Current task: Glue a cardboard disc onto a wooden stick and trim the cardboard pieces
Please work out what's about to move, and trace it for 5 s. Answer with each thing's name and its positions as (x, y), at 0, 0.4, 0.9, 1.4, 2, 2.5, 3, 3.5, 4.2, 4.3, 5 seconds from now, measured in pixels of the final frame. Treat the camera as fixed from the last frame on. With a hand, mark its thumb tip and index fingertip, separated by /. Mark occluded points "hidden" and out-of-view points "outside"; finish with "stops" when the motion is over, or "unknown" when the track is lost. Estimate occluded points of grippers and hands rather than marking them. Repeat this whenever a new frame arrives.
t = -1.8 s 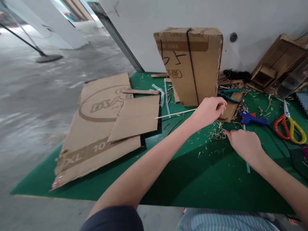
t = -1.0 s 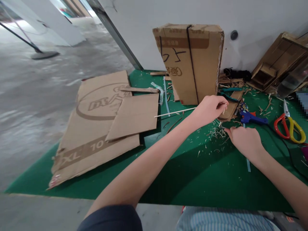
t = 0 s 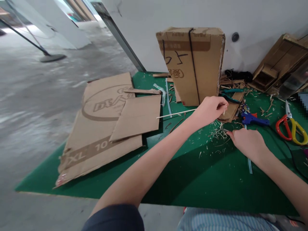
utility knife: (227, 130) (231, 125) (229, 127) (229, 127) (232, 127) (229, 128) (230, 124) (230, 125) (228, 129) (230, 124) (227, 130)
right hand: (230, 133)/(240, 141) (233, 127)/(241, 133) (230, 129)/(239, 133) (230, 129)/(239, 134) (233, 129)/(242, 135) (231, 128)/(239, 133) (231, 127)/(240, 133) (231, 128)/(240, 134) (231, 130)/(240, 136) (231, 127)/(240, 133) (230, 129)/(239, 135)

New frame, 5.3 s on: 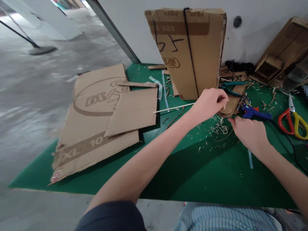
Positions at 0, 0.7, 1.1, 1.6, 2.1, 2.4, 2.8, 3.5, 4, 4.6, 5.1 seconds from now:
utility knife: (231, 118) (228, 124) (230, 119) (231, 118) (231, 119) (230, 121) (228, 122) (230, 121) (228, 126) stops
right hand: (231, 121)/(239, 127) (229, 124)/(239, 131) (230, 123)/(239, 127) (231, 122)/(239, 127) (231, 122)/(239, 126) (229, 123)/(238, 128) (229, 124)/(239, 130) (230, 124)/(240, 129) (230, 128)/(240, 134) (230, 126)/(238, 133) (232, 127)/(241, 135)

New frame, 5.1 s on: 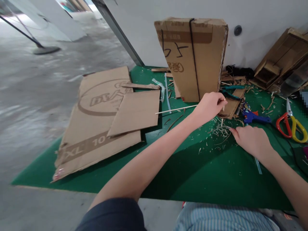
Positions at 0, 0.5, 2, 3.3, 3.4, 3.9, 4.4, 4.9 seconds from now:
right hand: (232, 130)/(241, 137) (231, 127)/(240, 133) (230, 127)/(239, 132) (231, 130)/(238, 138) (231, 131)/(239, 140) (232, 129)/(240, 133) (230, 130)/(239, 136) (232, 126)/(240, 130)

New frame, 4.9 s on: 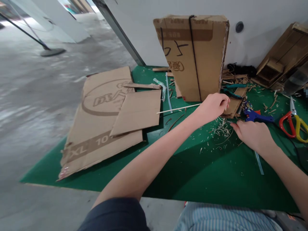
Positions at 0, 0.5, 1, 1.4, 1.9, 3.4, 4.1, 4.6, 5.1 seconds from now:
utility knife: (231, 123) (230, 127) (230, 127) (231, 128) (231, 127) (230, 127) (230, 127) (231, 127) (231, 129)
right hand: (233, 125)/(242, 129) (232, 129)/(242, 136) (232, 128)/(241, 135) (232, 129)/(242, 136) (232, 128)/(242, 135) (233, 128)/(242, 134) (233, 129)/(243, 135) (233, 128)/(244, 135) (234, 131)/(243, 138)

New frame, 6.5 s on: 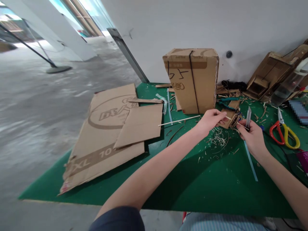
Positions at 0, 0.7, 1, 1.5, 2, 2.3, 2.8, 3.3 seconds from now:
cardboard disc on a short wooden stick: (234, 121) (235, 121) (235, 120) (234, 120) (236, 121) (235, 129) (232, 128) (222, 121)
utility knife: (248, 118) (248, 118) (247, 118) (245, 120) (252, 115) (246, 120) (240, 118) (244, 118)
left hand: (227, 113)/(224, 118) (227, 115)/(224, 120) (227, 116)/(225, 121) (229, 117)/(227, 120) (230, 123)/(228, 127) (224, 120)/(228, 121) (234, 124)/(233, 125) (221, 115)/(222, 116)
right hand: (237, 125)/(239, 124) (238, 125)/(238, 125) (238, 125)/(239, 125) (240, 124)/(238, 129) (244, 120)/(242, 121) (237, 124)/(238, 127) (238, 122)/(232, 125) (244, 125)/(241, 120)

